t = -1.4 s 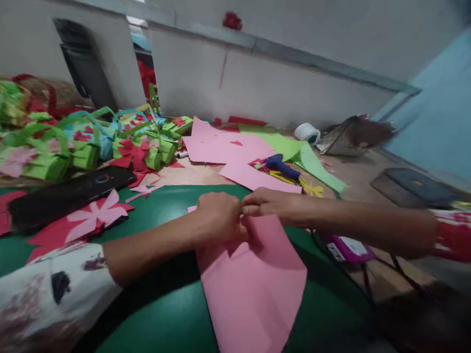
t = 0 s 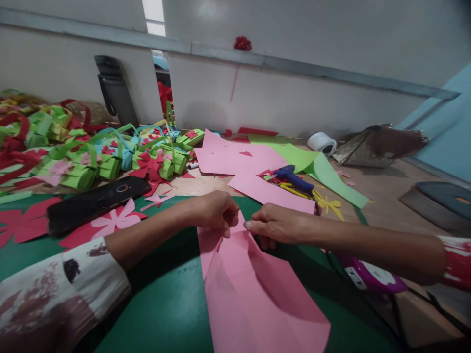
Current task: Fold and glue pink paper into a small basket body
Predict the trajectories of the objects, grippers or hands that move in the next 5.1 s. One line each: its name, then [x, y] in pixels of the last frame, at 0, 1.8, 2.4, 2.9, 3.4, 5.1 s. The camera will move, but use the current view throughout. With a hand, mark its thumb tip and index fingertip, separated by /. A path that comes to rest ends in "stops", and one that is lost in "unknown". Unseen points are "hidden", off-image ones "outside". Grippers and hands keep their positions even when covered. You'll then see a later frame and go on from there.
folded pink paper sheet: [254, 289] [238, 279] [239, 273] [241, 277] [246, 275] [248, 279]
left hand: [229, 237]/[232, 228] [210, 239]/[220, 251] [211, 233]/[222, 247] unknown
right hand: [245, 229]/[262, 241] [233, 242]/[245, 246] [230, 240]/[244, 244] [233, 243]/[246, 244] [235, 245]/[246, 243] [237, 239]/[251, 239]

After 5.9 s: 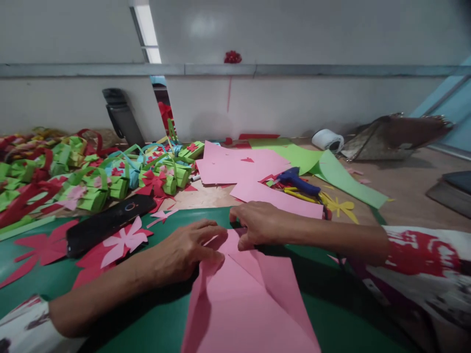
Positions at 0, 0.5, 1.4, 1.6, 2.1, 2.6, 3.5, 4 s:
folded pink paper sheet: [241, 299] [219, 294] [216, 282] [218, 279] [248, 284] [249, 292] stops
left hand: [216, 254]/[224, 264] [205, 216]/[207, 199] [224, 233]/[224, 225] [221, 225]/[223, 221] [237, 233]/[237, 224] [252, 240]/[250, 227] [240, 244]/[243, 239] [243, 248]/[242, 248]
right hand: [242, 249]/[235, 229] [242, 235]/[247, 234] [228, 233]/[238, 184] [243, 237]/[255, 185] [251, 236]/[240, 225] [250, 241]/[247, 242] [268, 256]/[271, 261] [260, 254]/[274, 260]

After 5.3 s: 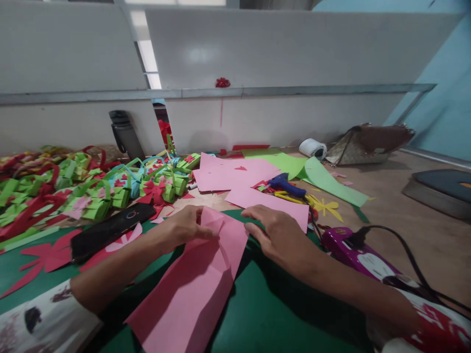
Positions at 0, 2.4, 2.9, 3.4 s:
folded pink paper sheet: [197, 284] [213, 288] [245, 278] [246, 268]
blue hot glue gun: [283, 184] hidden [247, 206] [242, 201]
left hand: [221, 235]/[219, 225] [197, 242]/[205, 234] [209, 241]/[202, 232] [208, 239]/[208, 229]

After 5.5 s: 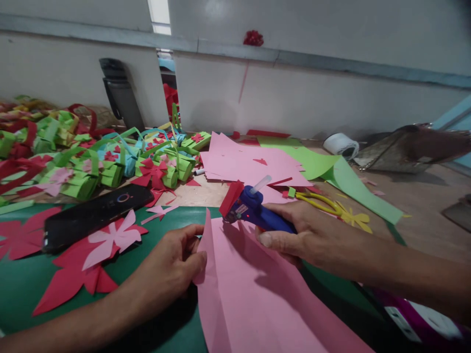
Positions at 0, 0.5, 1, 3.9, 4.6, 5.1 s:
folded pink paper sheet: hidden [265, 296] hidden hidden [254, 297] [278, 299]
blue hot glue gun: [250, 208] [253, 207] [257, 210] [235, 206] [305, 193] [321, 210]
right hand: [260, 238]/[274, 243] [264, 236]/[284, 243] [268, 241]/[285, 247] [247, 233]/[264, 238] [300, 209]/[290, 204] [323, 228]/[319, 221]

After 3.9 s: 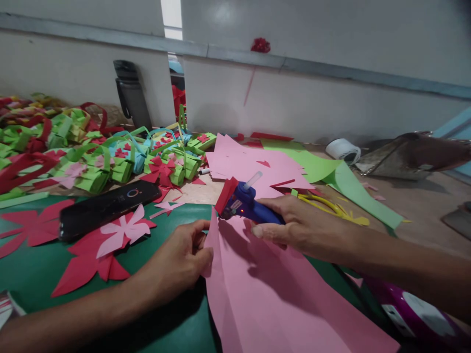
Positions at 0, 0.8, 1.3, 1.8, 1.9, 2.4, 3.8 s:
folded pink paper sheet: hidden [259, 290] [282, 292] stops
blue hot glue gun: [243, 203] [310, 193] [324, 209] [313, 217] [311, 217] [318, 214] [318, 213]
right hand: [255, 228]/[270, 233] [304, 207]/[294, 203] [325, 226]/[322, 220] [312, 226]/[307, 223] [312, 227]/[306, 223] [316, 223]/[310, 220] [316, 225]/[310, 220]

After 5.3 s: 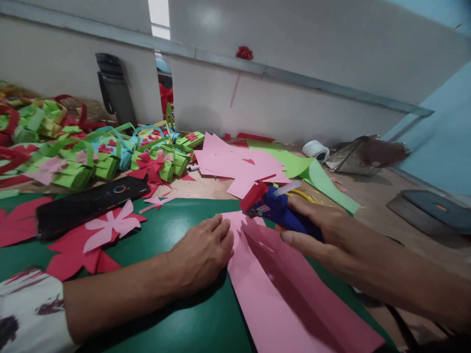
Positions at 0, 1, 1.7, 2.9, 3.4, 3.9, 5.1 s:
blue hot glue gun: [274, 205] [258, 198] [257, 200] [264, 197] [259, 196] [259, 201] [336, 180]
right hand: [276, 233]/[275, 224] [267, 217]/[265, 214] [268, 220]/[268, 218] [280, 214]/[271, 208] [272, 215]/[266, 206] [271, 218]/[266, 212] [334, 204]/[319, 171]

